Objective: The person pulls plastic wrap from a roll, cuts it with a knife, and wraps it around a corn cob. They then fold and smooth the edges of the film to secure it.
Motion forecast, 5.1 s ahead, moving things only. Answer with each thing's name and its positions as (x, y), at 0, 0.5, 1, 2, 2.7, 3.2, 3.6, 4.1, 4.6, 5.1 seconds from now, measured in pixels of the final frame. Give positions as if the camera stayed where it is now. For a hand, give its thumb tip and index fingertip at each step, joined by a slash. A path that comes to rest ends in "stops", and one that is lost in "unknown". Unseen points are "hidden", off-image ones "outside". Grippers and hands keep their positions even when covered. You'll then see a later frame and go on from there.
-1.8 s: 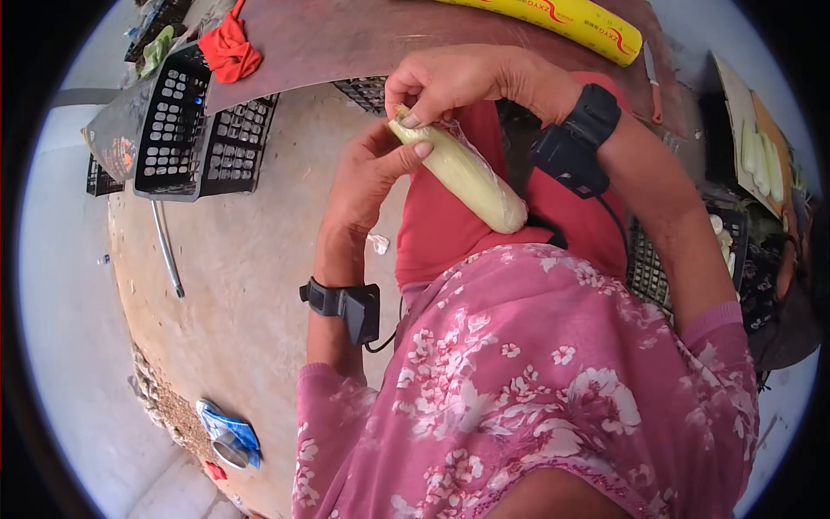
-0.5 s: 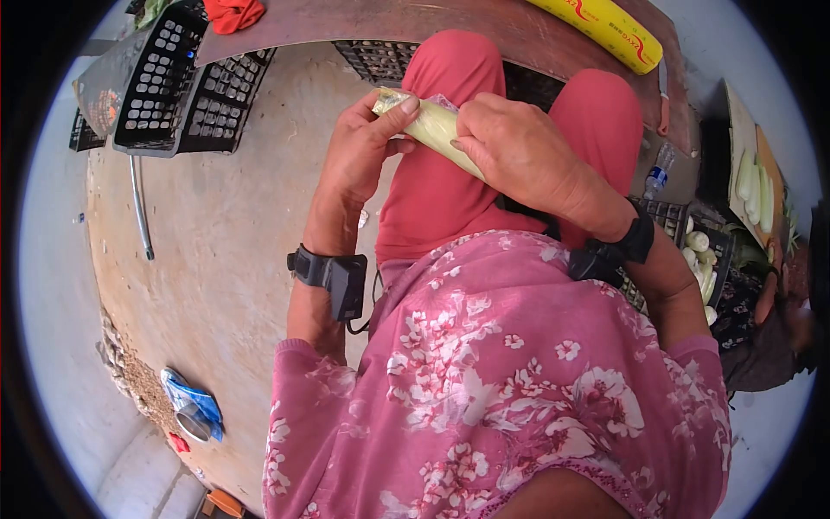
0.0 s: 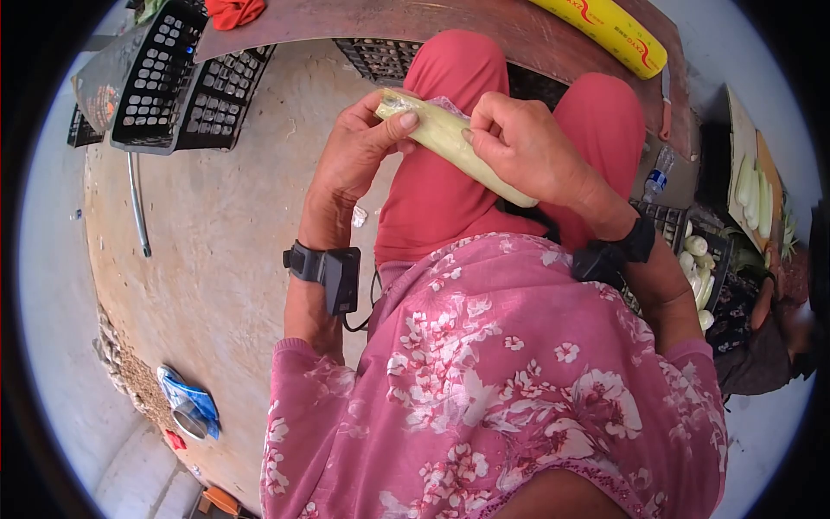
left hand: (412, 113)/(417, 100) (420, 104)/(416, 88) (425, 125)/(424, 102) (415, 103)/(410, 98) (396, 92)/(389, 90) (404, 80)/(387, 70) (402, 80)/(387, 69) (386, 89)/(381, 85) (419, 137)/(421, 112) (405, 100)/(392, 102)
right hand: (476, 133)/(482, 135) (480, 125)/(486, 126) (471, 130)/(465, 115) (480, 134)/(460, 123) (459, 140)/(471, 134) (463, 132)/(469, 130) (462, 128)/(467, 128) (455, 138)/(447, 130) (457, 137)/(451, 130) (454, 134)/(452, 125)

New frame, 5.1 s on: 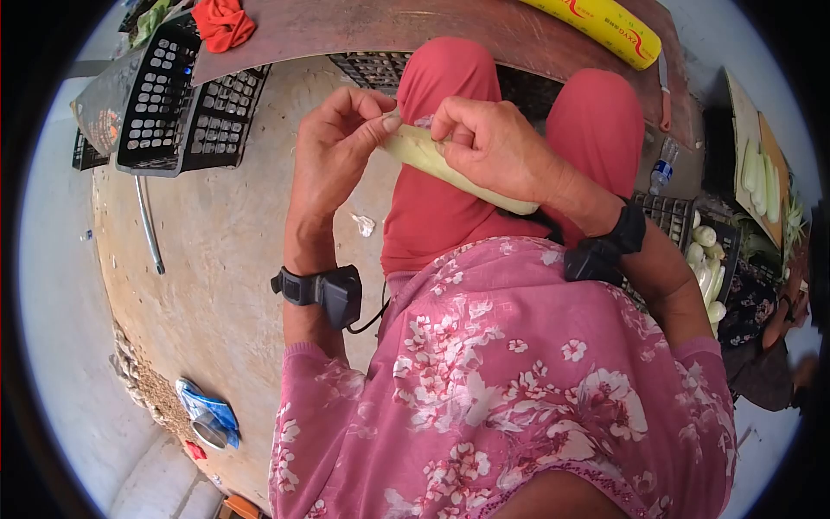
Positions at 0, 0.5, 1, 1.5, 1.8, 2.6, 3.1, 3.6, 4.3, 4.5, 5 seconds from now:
corn cob in plastic wrap: (455, 166) (448, 165) (429, 166) (427, 168) (447, 176) (485, 174) (486, 169) (479, 170) (468, 165) stops
left hand: (394, 117)/(382, 120) (389, 117)/(377, 122) (385, 133)/(385, 134) (355, 135)/(339, 110) (468, 206)/(400, 117) (455, 194)/(450, 154) (456, 188)/(441, 139) (459, 188)/(441, 140) (409, 141)/(416, 120) (404, 136)/(380, 100) (414, 139)/(396, 119)
right hand: (445, 146)/(443, 136) (446, 151)/(412, 134) (442, 159)/(410, 151) (435, 162)/(422, 154) (441, 159)/(427, 148) (437, 129)/(444, 122) (462, 114)/(483, 125) (458, 126)/(464, 131) (450, 107)/(458, 106) (440, 108)/(449, 107) (426, 117)/(437, 117)

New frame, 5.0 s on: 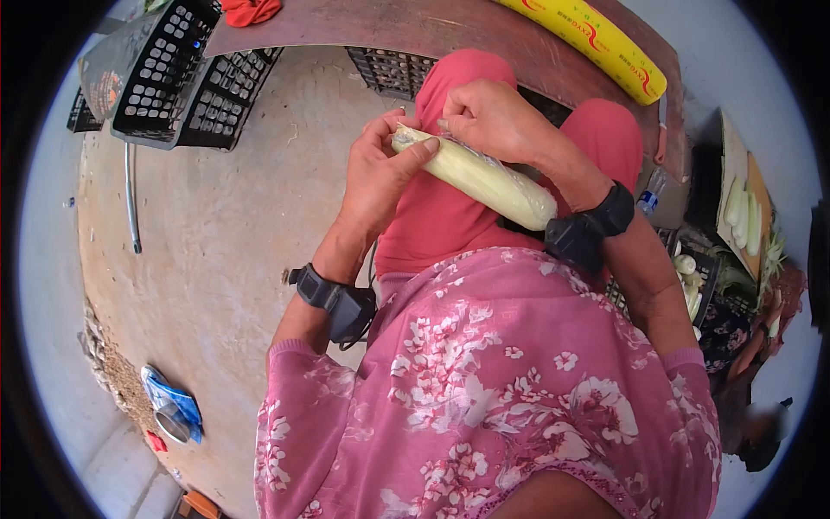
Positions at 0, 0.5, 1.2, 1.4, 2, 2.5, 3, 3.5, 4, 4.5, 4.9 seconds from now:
corn cob in plastic wrap: (476, 175) (471, 170) (470, 166) (469, 167) (469, 159) (457, 153) (474, 150) (479, 145) stops
left hand: (434, 142)/(417, 120) (431, 147)/(420, 131) (426, 138)/(405, 110) (423, 130)/(420, 120) (407, 122)/(415, 121) (390, 126)/(406, 121) (388, 134)/(408, 125) (397, 128)/(413, 125) (402, 114)/(416, 113) (404, 135)/(414, 117) (410, 135)/(420, 118)
right hand: (446, 123)/(456, 124) (423, 90)/(424, 95) (400, 90)/(410, 89) (396, 92)/(405, 92) (393, 112)/(395, 110) (373, 131)/(380, 126) (392, 193)/(391, 189) (402, 194)/(403, 186) (421, 197)/(418, 179) (438, 195)/(427, 175) (480, 214)/(473, 204)

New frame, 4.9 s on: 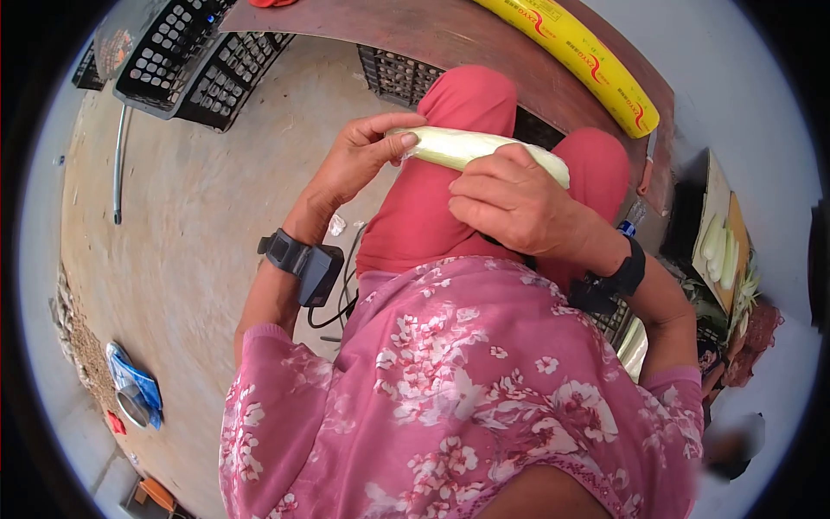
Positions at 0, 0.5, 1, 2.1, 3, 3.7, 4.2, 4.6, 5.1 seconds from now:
left hand: (414, 138)/(424, 123) (422, 147)/(429, 127) (430, 164)/(439, 128) (428, 165)/(438, 126) (431, 159)/(443, 128) (427, 145)/(433, 127) (458, 178)/(436, 123) (449, 180)/(436, 123) (435, 176)/(436, 122)
right hand: (473, 220)/(468, 210) (539, 167)/(540, 160) (516, 168)/(512, 162) (506, 155)/(505, 147) (502, 190)/(503, 180) (500, 198)/(500, 184) (502, 203)/(502, 193) (500, 202)/(500, 195) (487, 189)/(472, 165)

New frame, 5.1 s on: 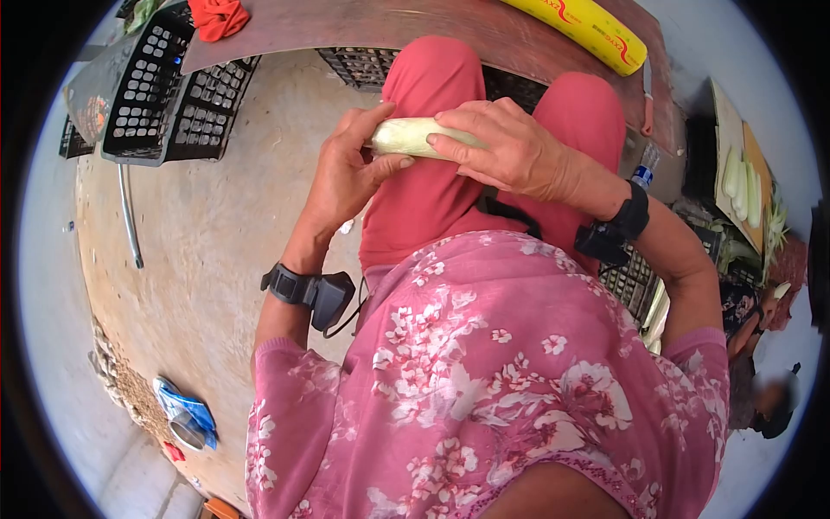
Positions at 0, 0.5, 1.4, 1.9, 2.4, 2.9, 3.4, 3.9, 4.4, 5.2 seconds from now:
corn cob in plastic wrap: (438, 138) (429, 135) (429, 138) (428, 139) (427, 135) (426, 134) (427, 135) (428, 137) (429, 133) (456, 127)
left hand: (408, 160)/(396, 106) (379, 155)/(382, 164) (370, 166)/(368, 180) (367, 171)/(369, 184) (343, 149)/(350, 154) (358, 152)/(370, 157) (338, 162)/(354, 166) (359, 169)/(365, 170) (366, 148)/(369, 146) (374, 135)/(382, 120)
right hand: (463, 162)/(437, 141) (466, 163)/(431, 133) (464, 162)/(425, 147) (465, 167)/(425, 160) (461, 168)/(422, 158) (459, 166)/(420, 154) (468, 166)/(420, 152) (463, 168)/(420, 156) (465, 166)/(419, 150) (464, 136)/(418, 101)

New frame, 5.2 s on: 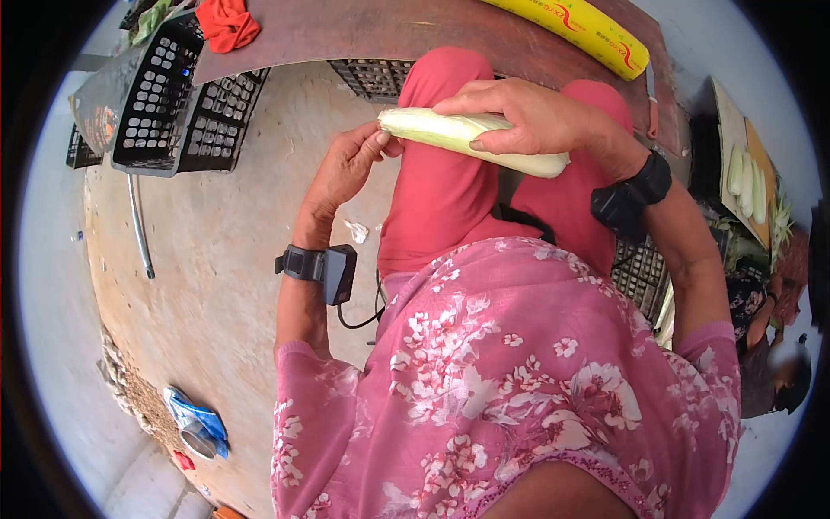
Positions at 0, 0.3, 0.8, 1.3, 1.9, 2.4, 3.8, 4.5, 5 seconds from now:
left hand: (392, 146)/(398, 131) (364, 136)/(346, 80) (485, 167)/(454, 77) (485, 167)/(460, 108) (481, 173)/(468, 121) (481, 172)/(469, 120) (489, 171)/(472, 117) stops
right hand: (481, 146)/(436, 113) (477, 142)/(430, 109) (499, 156)/(478, 107) (569, 150)/(557, 114) (527, 146)/(521, 141) (520, 148)/(516, 139) (520, 155)/(520, 145) (537, 143)/(527, 131) (502, 152)/(502, 144)

